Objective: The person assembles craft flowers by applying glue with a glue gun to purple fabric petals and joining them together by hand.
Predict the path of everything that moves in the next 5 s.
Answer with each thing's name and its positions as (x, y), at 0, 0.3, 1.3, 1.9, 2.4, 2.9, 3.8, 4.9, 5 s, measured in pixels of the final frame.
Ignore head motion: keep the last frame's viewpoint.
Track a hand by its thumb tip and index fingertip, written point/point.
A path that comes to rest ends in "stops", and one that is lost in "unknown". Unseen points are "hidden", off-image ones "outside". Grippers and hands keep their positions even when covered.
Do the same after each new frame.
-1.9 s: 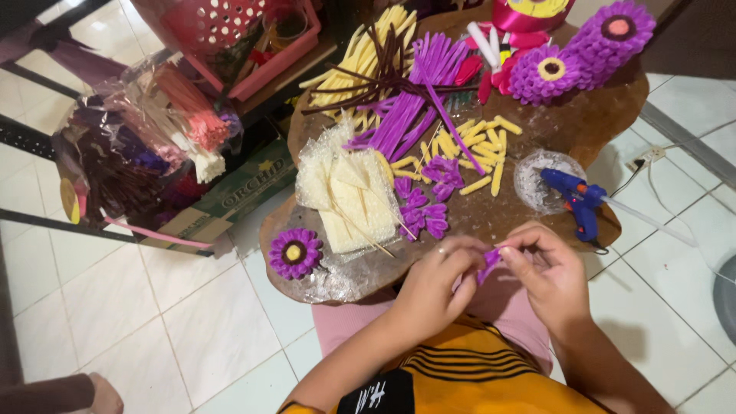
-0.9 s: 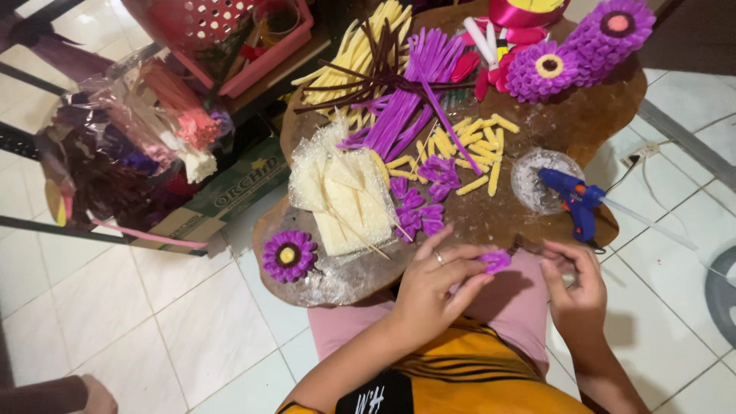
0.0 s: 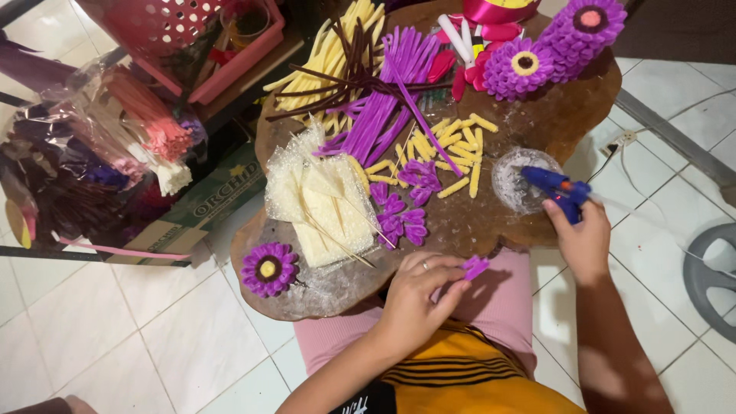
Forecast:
blue hot glue gun: (561, 191) (607, 199) (602, 250) (596, 253) (601, 252) (605, 237) (566, 201) stops
purple pipe cleaner petal: (471, 269) (481, 259) (506, 258) (507, 258) (505, 258) (504, 259) (498, 260) (473, 280) (474, 280)
left hand: (468, 285)/(469, 276) (477, 272)/(480, 264) (500, 276)/(503, 268) (503, 275)/(502, 268) (500, 276)/(500, 268) (499, 277)/(500, 269) (495, 280)/(493, 269) (471, 273)/(481, 262) (472, 271)/(476, 256)
right hand: (549, 202)/(562, 190) (593, 213)/(582, 203) (573, 262)/(587, 249) (564, 267)/(579, 255) (570, 265)/(583, 253) (573, 249)/(595, 234) (554, 236)/(582, 212) (495, 261)/(500, 255) (498, 261)/(504, 257)

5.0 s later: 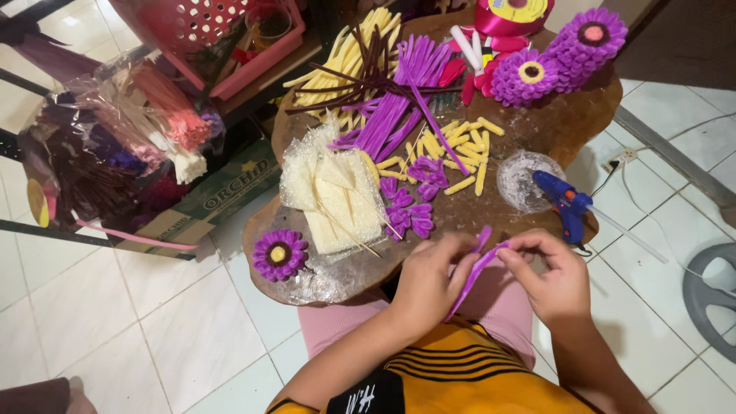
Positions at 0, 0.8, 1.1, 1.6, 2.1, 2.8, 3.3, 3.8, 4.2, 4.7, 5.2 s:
purple pipe cleaner petal: (476, 268) (481, 252) (484, 250) (480, 252) (482, 252) (480, 257) (480, 262) (472, 278) (473, 283) (472, 282) (470, 293)
left hand: (476, 257)/(480, 243) (474, 251)/(475, 245) (473, 250)/(475, 246) (486, 263)/(477, 249) (484, 263)/(479, 252) (483, 264)/(482, 254) (490, 266)/(488, 256) (481, 259)/(482, 255) (465, 244)/(472, 243) (481, 254)/(484, 252) (485, 261)/(488, 261)
right hand: (500, 252)/(506, 248) (494, 250)/(499, 248) (492, 249)/(501, 248) (493, 248)/(502, 248) (494, 249)/(503, 237) (499, 248)/(497, 240) (501, 250)/(502, 250) (515, 242)/(507, 238) (519, 256)/(514, 253) (506, 263)/(498, 239) (501, 251)/(490, 245)

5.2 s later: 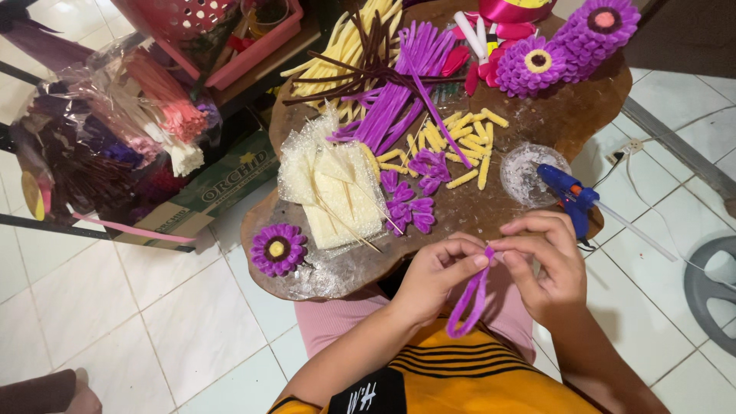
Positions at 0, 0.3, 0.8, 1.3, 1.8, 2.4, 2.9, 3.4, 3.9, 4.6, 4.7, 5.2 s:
purple pipe cleaner petal: (473, 293) (467, 292) (453, 245) (440, 231) (437, 224) (437, 233) (436, 232) (447, 253) (458, 255) (482, 272) (481, 271) (478, 261)
left hand: (488, 261)/(491, 260) (487, 263)/(488, 262) (435, 211)/(443, 211) (406, 197)/(408, 195) (399, 200)/(403, 195) (404, 196)/(402, 196) (407, 194)/(408, 194) (424, 202)/(423, 209) (455, 223)/(459, 223) (481, 255)/(482, 250) (481, 256)/(483, 251) (476, 250)/(479, 250)
right hand: (505, 251)/(494, 244) (512, 249)/(503, 238) (474, 282)/(478, 275) (454, 266)/(463, 269) (461, 263)/(468, 256) (454, 266)/(469, 274) (450, 275)/(462, 279) (460, 283)/(458, 267) (468, 299)/(458, 286) (483, 264)/(497, 257) (482, 267)/(497, 256) (483, 257)/(490, 243)

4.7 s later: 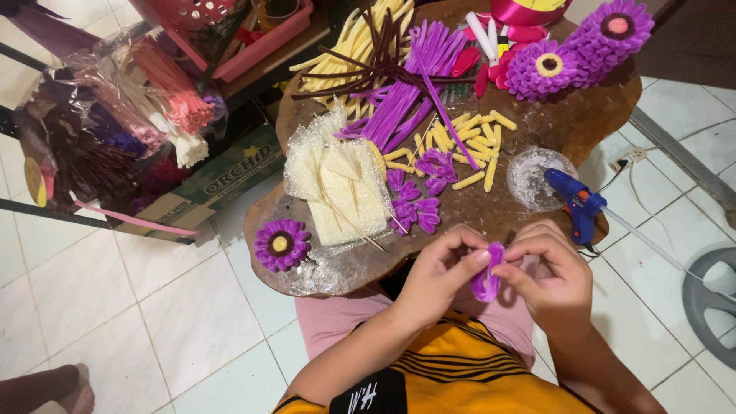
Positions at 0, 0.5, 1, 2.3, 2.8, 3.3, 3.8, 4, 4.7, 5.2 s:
purple pipe cleaner petal: (488, 273) (485, 262) (486, 253) (485, 272) (475, 278) (474, 271) (476, 261) (477, 271) (477, 296) (479, 292)
left hand: (488, 257)/(490, 252) (484, 251)/(486, 251) (476, 245)/(474, 245) (492, 262)/(494, 261) (484, 256)/(492, 261) (497, 286)/(493, 264) (489, 267)/(487, 267) (487, 273)/(489, 275) (497, 287)/(504, 294) (496, 283)/(500, 292)
right hand: (489, 268)/(505, 258) (489, 258)/(497, 245) (498, 258)/(499, 244) (497, 262)/(499, 248) (491, 263)/(493, 258) (491, 264)/(493, 264) (508, 246)/(490, 251) (492, 265)/(485, 248) (495, 274)/(482, 261) (508, 258)/(480, 255)

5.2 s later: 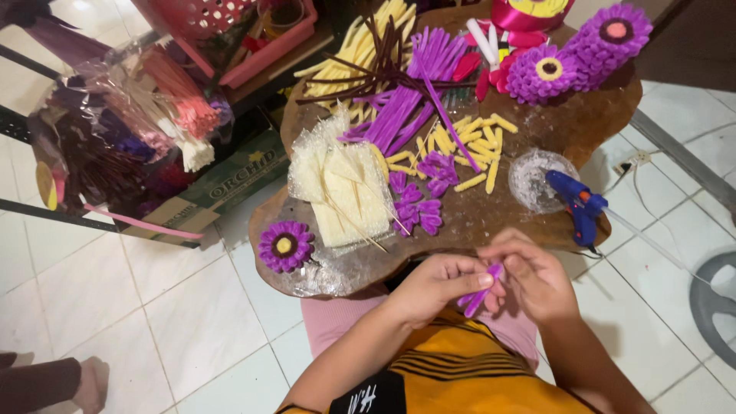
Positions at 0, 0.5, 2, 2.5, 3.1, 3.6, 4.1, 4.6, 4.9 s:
purple pipe cleaner petal: (481, 291) (483, 262) (494, 239) (474, 235) (479, 252) (481, 248) (483, 260) (481, 244) (476, 244)
left hand: (498, 281)/(502, 291) (478, 269)/(478, 263) (486, 261)/(487, 245) (468, 255)/(464, 258) (471, 270)/(463, 270) (473, 269)/(464, 273) (474, 274)/(466, 275) (471, 268)/(466, 270) (467, 270)/(462, 267)
right hand: (509, 257)/(482, 255) (484, 264)/(486, 259) (485, 261)/(480, 238) (502, 251)/(493, 235) (493, 245)/(489, 238) (485, 254)/(480, 238) (487, 244)/(483, 247) (466, 255)/(471, 260) (462, 259)/(468, 262)

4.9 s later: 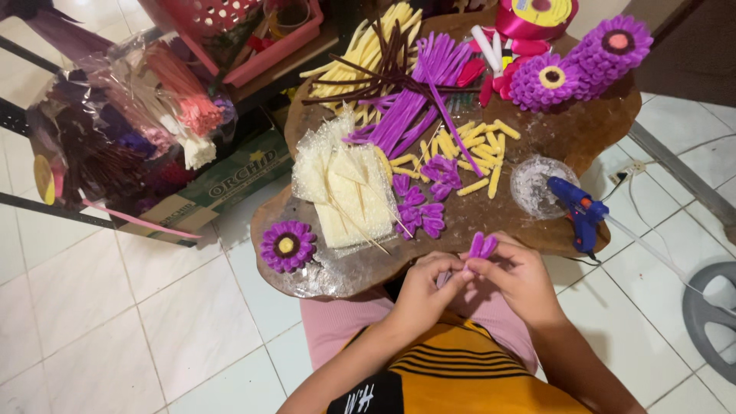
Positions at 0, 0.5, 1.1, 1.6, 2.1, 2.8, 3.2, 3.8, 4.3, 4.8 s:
blue hot glue gun: (582, 205) (582, 205) (582, 205) (582, 205) (582, 205) (582, 205) (582, 205) (582, 205) (616, 204) (622, 236)
purple pipe cleaner petal: (481, 248) (484, 260) (462, 262) (451, 274) (456, 257) (460, 278) (466, 265) (484, 239) (507, 234) (525, 234)
left hand: (471, 274)/(466, 271) (477, 278)/(476, 279) (444, 252)/(457, 245) (442, 250)/(452, 248) (445, 236)/(452, 235) (453, 259)/(453, 262) (460, 253)/(471, 255) (471, 228)/(483, 223) (504, 222)/(509, 218) (525, 219)/(530, 215)
right hand: (467, 263)/(472, 266) (478, 256)/(479, 265) (473, 285)/(468, 271) (462, 295)/(458, 280) (458, 297)/(464, 272) (466, 308)/(461, 294) (471, 297)/(469, 285) (582, 248)/(623, 232) (603, 229)/(622, 225) (592, 253)/(608, 238)

